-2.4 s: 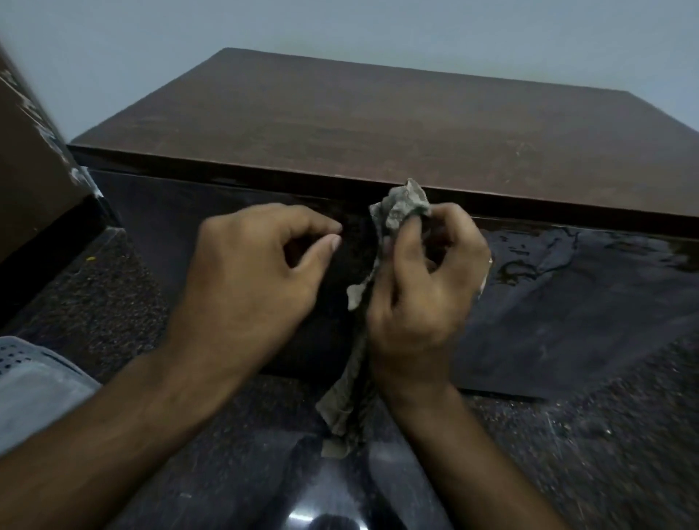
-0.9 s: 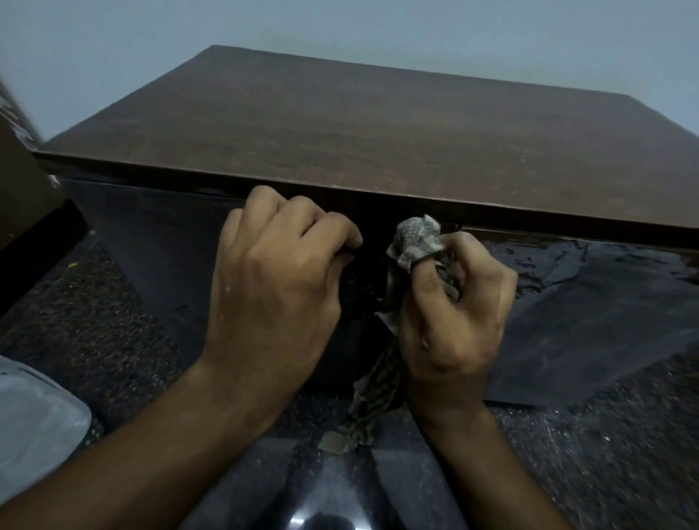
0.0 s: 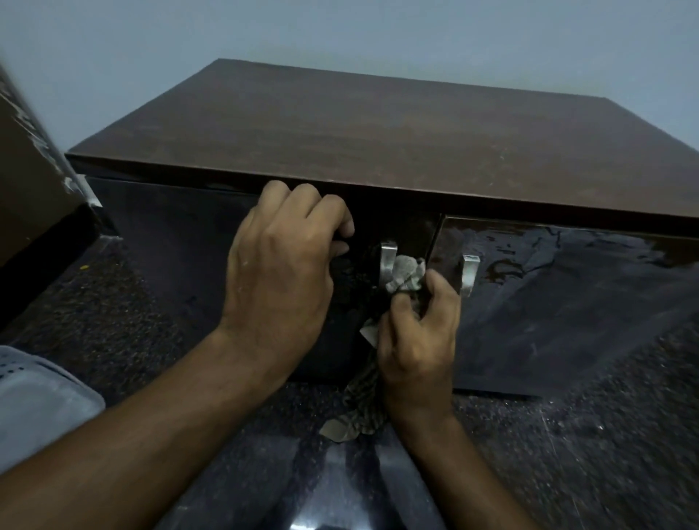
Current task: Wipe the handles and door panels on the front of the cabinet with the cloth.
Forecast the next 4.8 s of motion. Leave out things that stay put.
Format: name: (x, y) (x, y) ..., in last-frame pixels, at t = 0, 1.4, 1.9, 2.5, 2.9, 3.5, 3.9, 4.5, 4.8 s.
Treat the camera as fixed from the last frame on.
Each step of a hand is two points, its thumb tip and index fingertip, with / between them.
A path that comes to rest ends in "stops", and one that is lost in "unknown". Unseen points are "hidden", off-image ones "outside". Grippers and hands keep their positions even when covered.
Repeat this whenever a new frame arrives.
checkered cloth: (380, 328) (376, 339) (364, 344) (350, 355) (349, 360) (363, 350) (344, 356) (344, 369) (345, 372)
left hand: (334, 243)/(339, 231) (328, 248)/(340, 235) (331, 246)/(333, 233) (329, 255)/(334, 237) (325, 254)/(334, 237) (322, 248)/(333, 236) (303, 245)/(316, 239) (314, 259)/(319, 246) (330, 274)/(330, 261)
right hand: (401, 305)/(398, 297) (415, 289)/(408, 266) (386, 275)/(387, 255) (382, 251)/(379, 270) (375, 266)/(380, 278) (390, 279)/(396, 256) (348, 278)/(346, 272) (359, 305)/(356, 309) (372, 315)/(367, 325)

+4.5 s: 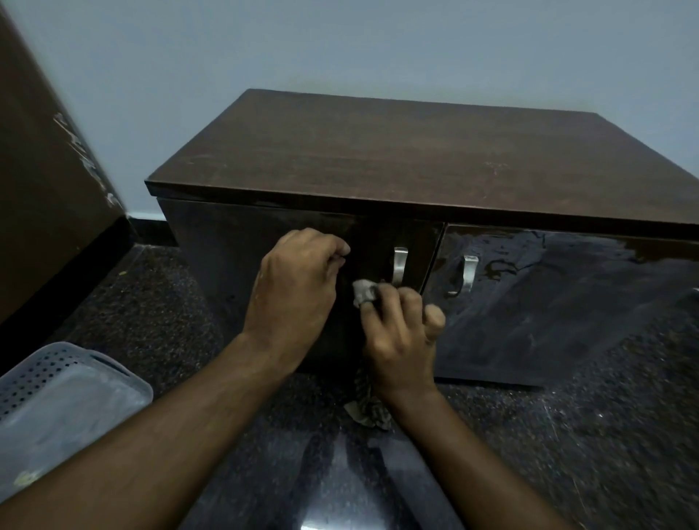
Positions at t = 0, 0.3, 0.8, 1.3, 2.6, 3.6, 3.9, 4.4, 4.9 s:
checkered cloth: (364, 355) (365, 358) (376, 274) (387, 340) (387, 339) (407, 333) (404, 338) (386, 364) (389, 370)
left hand: (339, 262)/(342, 250) (351, 273)/(351, 262) (356, 273)/(357, 262) (359, 273)/(362, 264) (378, 266)/(378, 260) stops
right hand: (375, 301)/(374, 304) (387, 309)/(383, 318) (335, 312)/(368, 281) (421, 301)/(417, 288) (399, 272)/(392, 276) (403, 252)/(413, 270) (401, 255)/(410, 274) (400, 298)/(401, 301) (401, 301)/(408, 307)

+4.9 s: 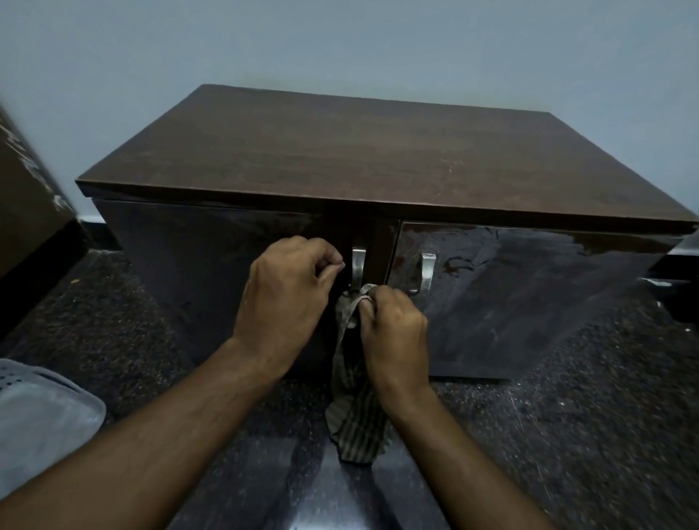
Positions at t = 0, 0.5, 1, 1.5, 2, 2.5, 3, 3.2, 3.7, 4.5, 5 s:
checkered cloth: (353, 372) (347, 370) (338, 374) (347, 369) (350, 351) (356, 347) (345, 346) (347, 347) (356, 355) (375, 249) (381, 318)
left hand: (340, 268)/(336, 260) (339, 268)/(336, 261) (337, 269)/(335, 262) (336, 270)/(334, 262) (335, 270)/(335, 262) (333, 270)/(333, 262) (335, 272)/(335, 262) (333, 273)/(333, 263) (336, 271)/(336, 263) (344, 256)/(342, 250) (365, 253)/(363, 243)
right hand: (364, 301)/(370, 307) (368, 304)/(369, 304) (358, 314)/(348, 302) (371, 293)/(368, 276) (369, 261)/(359, 270) (359, 254)/(361, 275) (353, 248)/(356, 264) (360, 257)/(361, 272) (372, 269)/(369, 264) (369, 259)/(372, 262) (413, 244)/(405, 242)

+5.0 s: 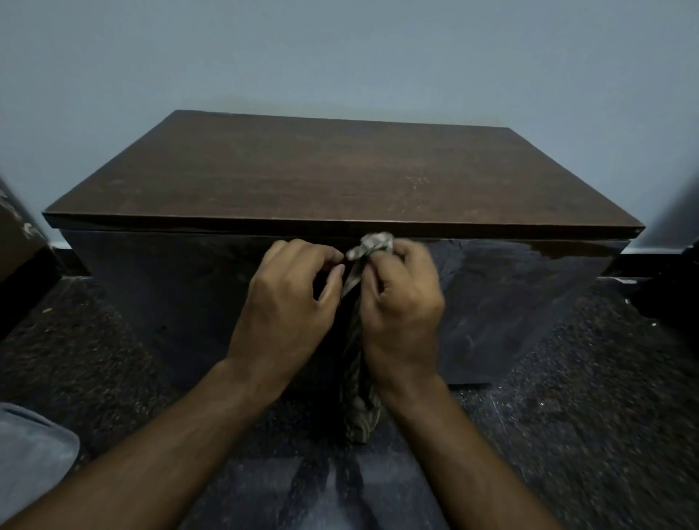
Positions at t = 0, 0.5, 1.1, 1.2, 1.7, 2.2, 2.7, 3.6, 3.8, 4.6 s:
checkered cloth: (354, 333) (378, 337) (391, 338) (381, 346) (408, 336) (388, 349) (382, 364) (383, 358) (396, 297) (374, 371)
left hand: (336, 270)/(333, 261) (362, 284)/(369, 246) (352, 290)/(363, 251) (352, 291)/(364, 253) (350, 296)/(364, 254) (349, 296)/(370, 255) (350, 300)/(370, 252) (350, 301)/(370, 252) (353, 298)/(371, 252) (356, 314)/(372, 259)
right hand: (380, 260)/(373, 258) (420, 267)/(417, 255) (446, 261)/(443, 254) (418, 265)/(410, 255) (457, 268)/(480, 250) (422, 299)/(418, 281) (414, 310)/(404, 292) (400, 285)/(411, 255) (385, 303)/(401, 270) (395, 324)/(404, 311)

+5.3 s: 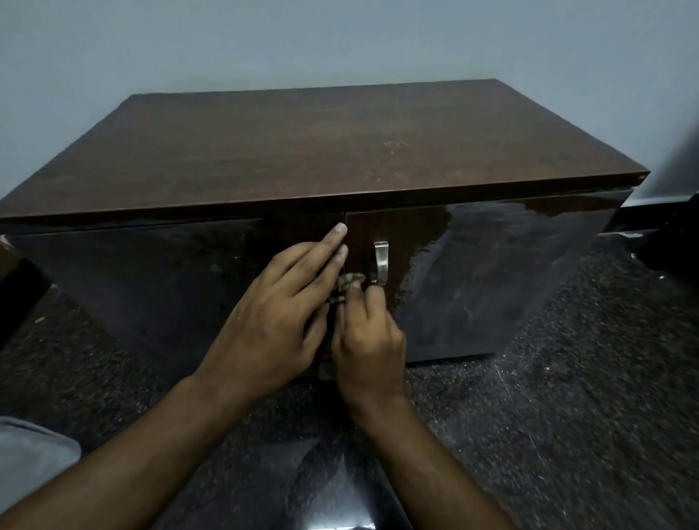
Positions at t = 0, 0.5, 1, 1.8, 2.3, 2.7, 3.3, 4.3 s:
checkered cloth: (345, 293) (352, 329) (354, 339) (383, 333) (375, 336) (345, 317) (362, 287) (372, 279)
left hand: (325, 300)/(341, 248) (330, 313)/(353, 256) (328, 312)/(352, 254) (331, 312)/(354, 251) (329, 317)/(352, 250) (331, 311)/(352, 252) (325, 307)/(351, 253) (323, 315)/(354, 253)
right hand: (350, 303)/(357, 285) (366, 313)/(367, 308) (376, 310)/(376, 294) (399, 272)/(384, 291) (396, 296)/(390, 296) (360, 302)/(357, 291) (298, 310)/(347, 275) (353, 302)/(354, 288)

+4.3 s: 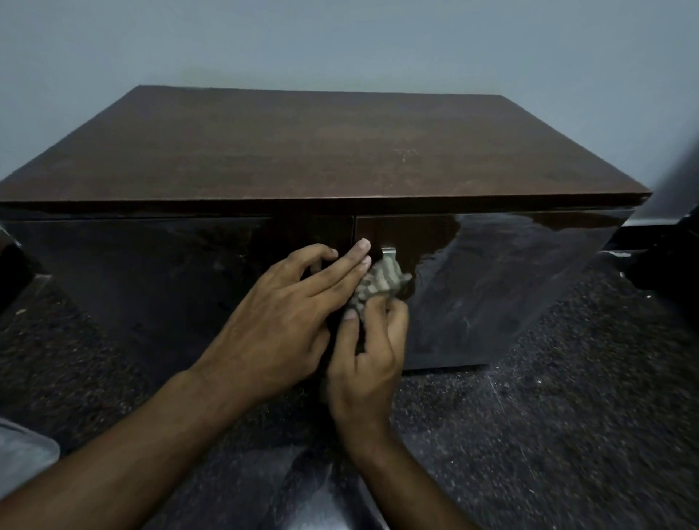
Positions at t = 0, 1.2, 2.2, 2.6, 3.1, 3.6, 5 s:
checkered cloth: (378, 284) (363, 328) (390, 343) (367, 336) (348, 297) (348, 276) (361, 300)
left hand: (326, 319)/(361, 257) (339, 312)/(367, 267) (357, 299)/(380, 255) (329, 296)/(358, 255) (311, 277)/(330, 245) (307, 282)/(324, 249) (316, 249)/(310, 239)
right hand: (358, 307)/(358, 292) (374, 305)/(380, 300) (415, 305)/(422, 304) (378, 324)/(384, 319) (346, 313)/(348, 309) (344, 294)/(349, 287) (383, 249)/(385, 240)

